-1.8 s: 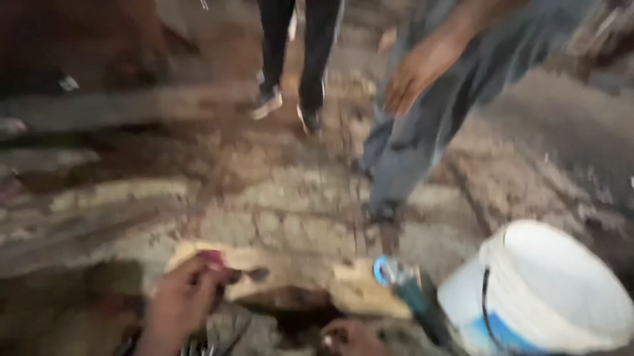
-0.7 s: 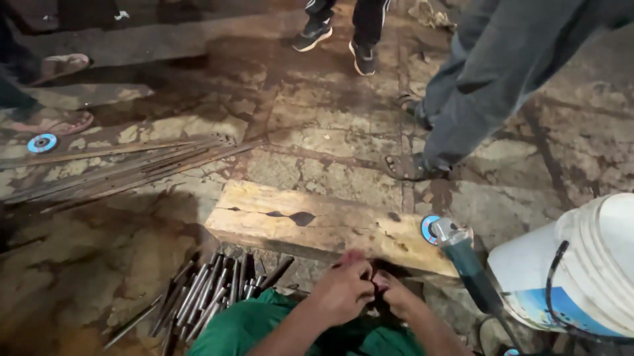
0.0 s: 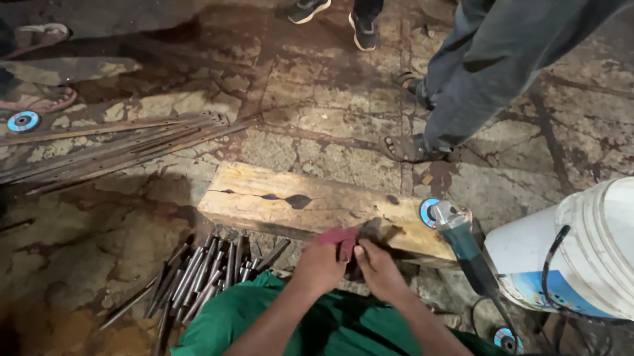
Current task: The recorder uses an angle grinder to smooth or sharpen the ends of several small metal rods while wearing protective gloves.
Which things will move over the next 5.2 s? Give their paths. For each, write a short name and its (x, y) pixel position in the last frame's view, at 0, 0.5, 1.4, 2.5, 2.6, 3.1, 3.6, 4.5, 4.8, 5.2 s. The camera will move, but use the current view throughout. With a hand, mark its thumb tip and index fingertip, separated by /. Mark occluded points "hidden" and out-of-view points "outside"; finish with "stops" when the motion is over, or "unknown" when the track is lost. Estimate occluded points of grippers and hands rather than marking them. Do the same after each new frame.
left hand: (347, 254)/(344, 253) (353, 247)/(355, 246) (337, 254)/(345, 242) (340, 238)/(344, 233) (341, 238)/(344, 234) (350, 244)/(346, 242) (378, 241)/(376, 221) (375, 222)/(386, 206) (382, 230)/(394, 223) (383, 217)/(396, 203)
right hand: (357, 248)/(357, 252) (340, 279)/(345, 251) (339, 278)/(337, 256) (341, 285)/(360, 279) (345, 288)/(353, 287) (334, 303)/(349, 306) (326, 331)/(338, 329) outside (310, 308)/(304, 301) (250, 266)/(245, 260)

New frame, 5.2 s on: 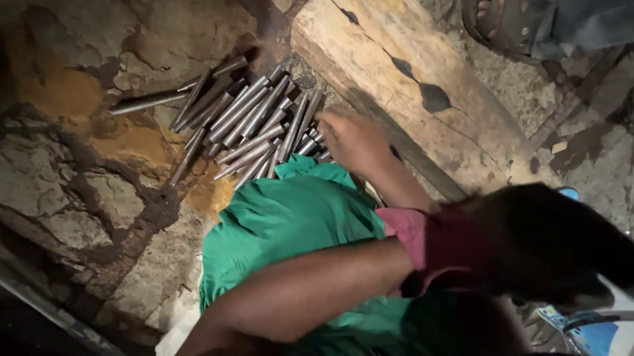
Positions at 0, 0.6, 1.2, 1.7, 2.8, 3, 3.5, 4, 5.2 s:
teal angle grinder with blue disc: (569, 195) (569, 195) (569, 195) (569, 195) (569, 195) (569, 195) (530, 248) (590, 288) (609, 291)
short metal rod: hidden hidden (458, 220) (460, 187) (489, 197) (493, 199) (493, 200) (500, 196) (500, 196)
left hand: (567, 258)/(589, 249) (562, 309)/outside (571, 270)/(574, 251) (420, 241)/(425, 221) (514, 241)/(510, 226) (519, 243)/(513, 225) (539, 255)/(506, 227) (598, 355)/(623, 302) (556, 348)/(536, 317)
right hand: (322, 138)/(318, 124) (347, 129)/(325, 108) (480, 254)/(464, 263) (459, 228)/(464, 208) (466, 248)/(507, 226) (495, 264)/(553, 249) (513, 252)/(566, 248) (588, 307)/(604, 282) (570, 302)/(566, 263)

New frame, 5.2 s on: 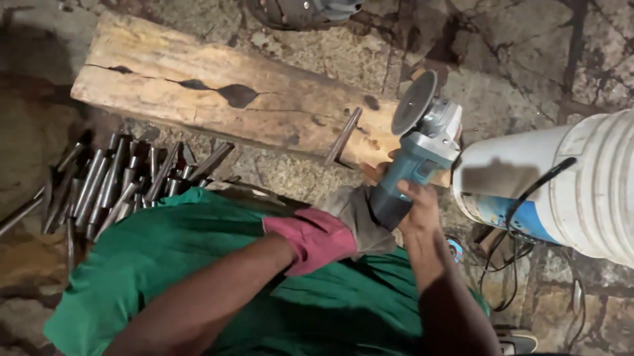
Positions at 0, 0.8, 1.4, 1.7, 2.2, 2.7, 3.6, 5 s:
teal angle grinder with blue disc: (421, 153) (538, 159) (475, 147) (434, 148) (411, 155) (396, 155) (381, 160) (395, 159)
short metal rod: (343, 137) (327, 145) (315, 150) (322, 151) (333, 153) (332, 150) (322, 153) (332, 150)
left hand: (389, 234)/(376, 218) (342, 133)/(328, 123) (282, 187)/(292, 180) (264, 212)/(280, 183) (311, 162)/(314, 155) (310, 155)/(313, 156) (303, 152)/(304, 152) (311, 151)/(314, 150)
right hand: (401, 185)/(394, 153) (493, 173)/(508, 147) (448, 166)/(462, 146) (419, 170)/(444, 147) (402, 180)/(418, 146) (391, 182)/(406, 153) (379, 187)/(395, 159) (386, 185)/(402, 156)

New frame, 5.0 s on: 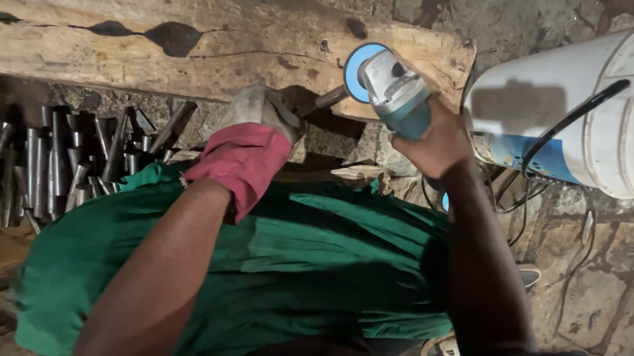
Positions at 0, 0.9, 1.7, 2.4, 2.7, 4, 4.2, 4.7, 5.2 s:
teal angle grinder with blue disc: (405, 109) (375, 116) (407, 104) (390, 114) (367, 125) (388, 118) (374, 123) (399, 108) (402, 109)
short metal rod: (323, 101) (302, 106) (311, 103) (308, 106) (298, 111) (305, 110) (301, 109) (310, 107) (308, 106)
left hand: (295, 107)/(299, 105) (280, 130)/(276, 101) (283, 107)/(279, 109) (280, 117)/(277, 115) (266, 106)/(263, 91) (275, 115)/(272, 100) (271, 108)/(269, 98) (281, 120)/(278, 120) (277, 127)/(280, 123)
right hand: (393, 144)/(414, 103) (372, 153)/(391, 111) (395, 136)/(422, 99) (380, 148)/(397, 107) (363, 162)/(379, 118) (380, 153)/(400, 114) (367, 161)/(386, 118) (388, 140)/(415, 103) (387, 142)/(404, 101)

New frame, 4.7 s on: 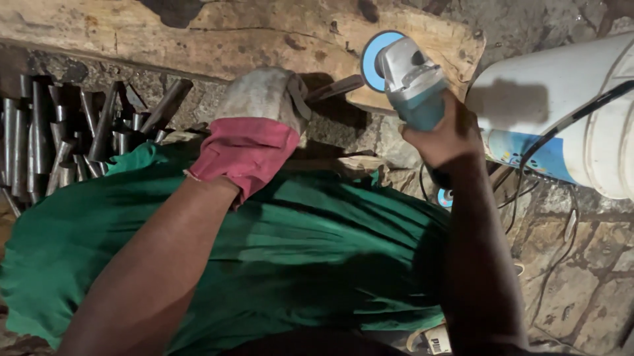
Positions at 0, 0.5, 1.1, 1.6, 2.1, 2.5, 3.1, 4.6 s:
teal angle grinder with blue disc: (418, 99) (424, 99) (383, 117) (425, 100) (418, 106) (390, 115) (422, 99) (429, 98)
short metal rod: (331, 90) (330, 90) (313, 95) (334, 90) (333, 91) (316, 95) (331, 91) (337, 90)
right hand: (404, 131)/(433, 95) (406, 133)/(425, 92) (377, 153)/(399, 107) (411, 133)/(437, 95) (405, 138)/(430, 95) (382, 151)/(398, 110) (412, 130)/(432, 99) (414, 132)/(437, 101)

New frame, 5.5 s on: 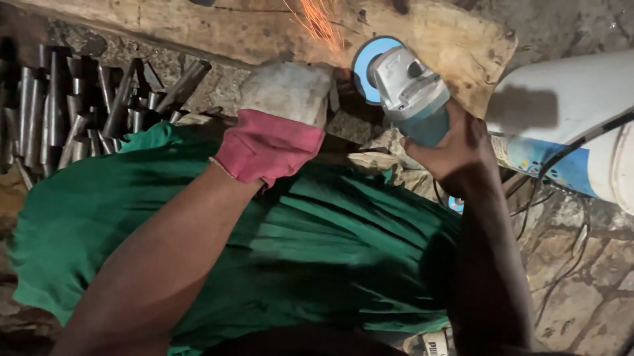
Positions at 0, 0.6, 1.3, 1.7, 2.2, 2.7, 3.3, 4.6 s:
teal angle grinder with blue disc: (420, 111) (450, 104) (413, 112) (440, 101) (447, 103) (443, 107) (412, 110) (415, 118)
short metal rod: (343, 87) (356, 89) (339, 89) (358, 85) (351, 88) (356, 88) (340, 86) (343, 86)
left hand: (317, 114)/(321, 87) (321, 93)/(316, 91) (316, 95)/(316, 88) (327, 81)/(328, 81) (306, 95)/(301, 86) (315, 90)/(310, 88) (316, 91)/(315, 86) (311, 88)/(308, 78)
right hand: (409, 145)/(437, 100) (432, 134)/(456, 98) (401, 148)/(422, 103) (428, 137)/(467, 96) (433, 141)/(456, 108) (429, 143)/(453, 103) (401, 146)/(420, 107) (404, 152)/(426, 107)

